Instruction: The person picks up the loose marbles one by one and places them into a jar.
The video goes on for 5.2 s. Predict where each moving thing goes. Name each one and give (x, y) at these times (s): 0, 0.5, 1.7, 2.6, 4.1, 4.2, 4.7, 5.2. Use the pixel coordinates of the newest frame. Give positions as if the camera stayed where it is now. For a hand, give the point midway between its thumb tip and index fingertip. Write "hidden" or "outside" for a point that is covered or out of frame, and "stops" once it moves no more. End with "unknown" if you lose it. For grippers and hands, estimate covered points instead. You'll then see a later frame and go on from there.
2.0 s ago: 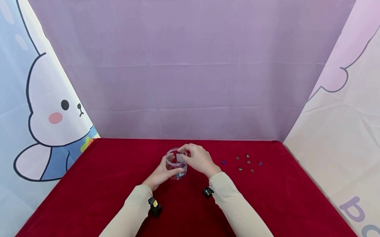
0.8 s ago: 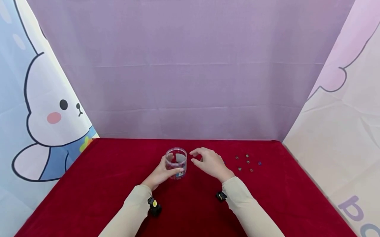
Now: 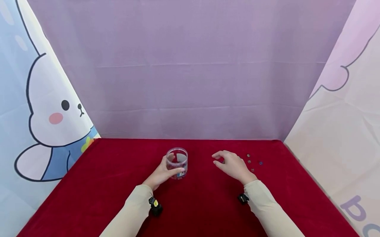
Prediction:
small dark glass marble: (252, 170) (252, 170) (252, 170) (252, 170) (252, 169) (252, 168) (251, 165) (251, 162)
right hand: (212, 161) (228, 161) (250, 166) (251, 169) (251, 170) (251, 169) (250, 166) (249, 164)

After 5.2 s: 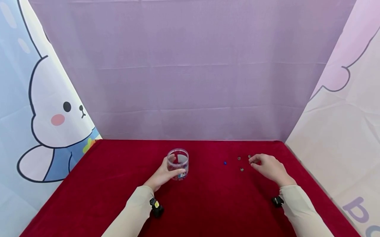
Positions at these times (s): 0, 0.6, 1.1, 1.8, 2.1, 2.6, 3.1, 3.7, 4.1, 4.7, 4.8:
small dark glass marble: (251, 163) (248, 161) (240, 160) (220, 158) (213, 157) (202, 155) (193, 154) (185, 154) (182, 156) (180, 155) hidden
right hand: (250, 165) (246, 163) (238, 162) (219, 160) (211, 159) (201, 157) (191, 155) (182, 156) (180, 157) stops

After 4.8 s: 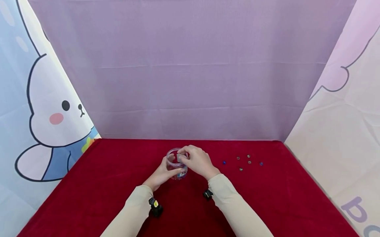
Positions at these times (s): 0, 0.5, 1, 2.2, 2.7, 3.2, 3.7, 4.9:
right hand: (178, 156) (181, 154) (190, 154) (225, 158) (235, 160) (238, 164) (239, 170) (240, 170)

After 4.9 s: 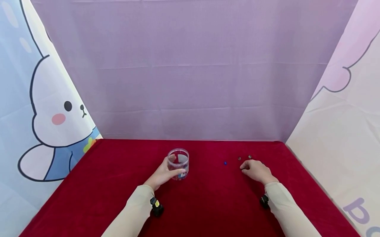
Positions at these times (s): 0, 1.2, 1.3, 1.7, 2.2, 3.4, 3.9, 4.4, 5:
greenish glass marble: (242, 169) (238, 165) (238, 164) (233, 162) (226, 159) (198, 152) (189, 152) (184, 155) (178, 154)
right hand: (241, 171) (237, 167) (236, 166) (232, 163) (224, 161) (195, 154) (187, 154) (181, 156) (176, 155)

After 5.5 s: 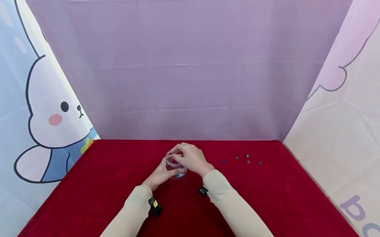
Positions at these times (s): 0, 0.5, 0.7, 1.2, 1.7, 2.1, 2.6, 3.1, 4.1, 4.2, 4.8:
right hand: (171, 155) (171, 156) (173, 155) (178, 154) (187, 153) (198, 153) (209, 152) (217, 154) (221, 160) stops

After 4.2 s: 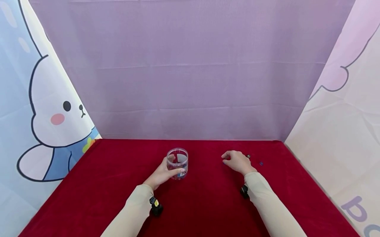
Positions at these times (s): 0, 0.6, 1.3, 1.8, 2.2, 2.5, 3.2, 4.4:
blue glass marble: hidden hidden (224, 163) (224, 162) (224, 162) (224, 161) (220, 159) (209, 154)
right hand: (222, 160) (222, 162) (222, 164) (223, 164) (223, 164) (222, 162) (218, 160) (207, 156)

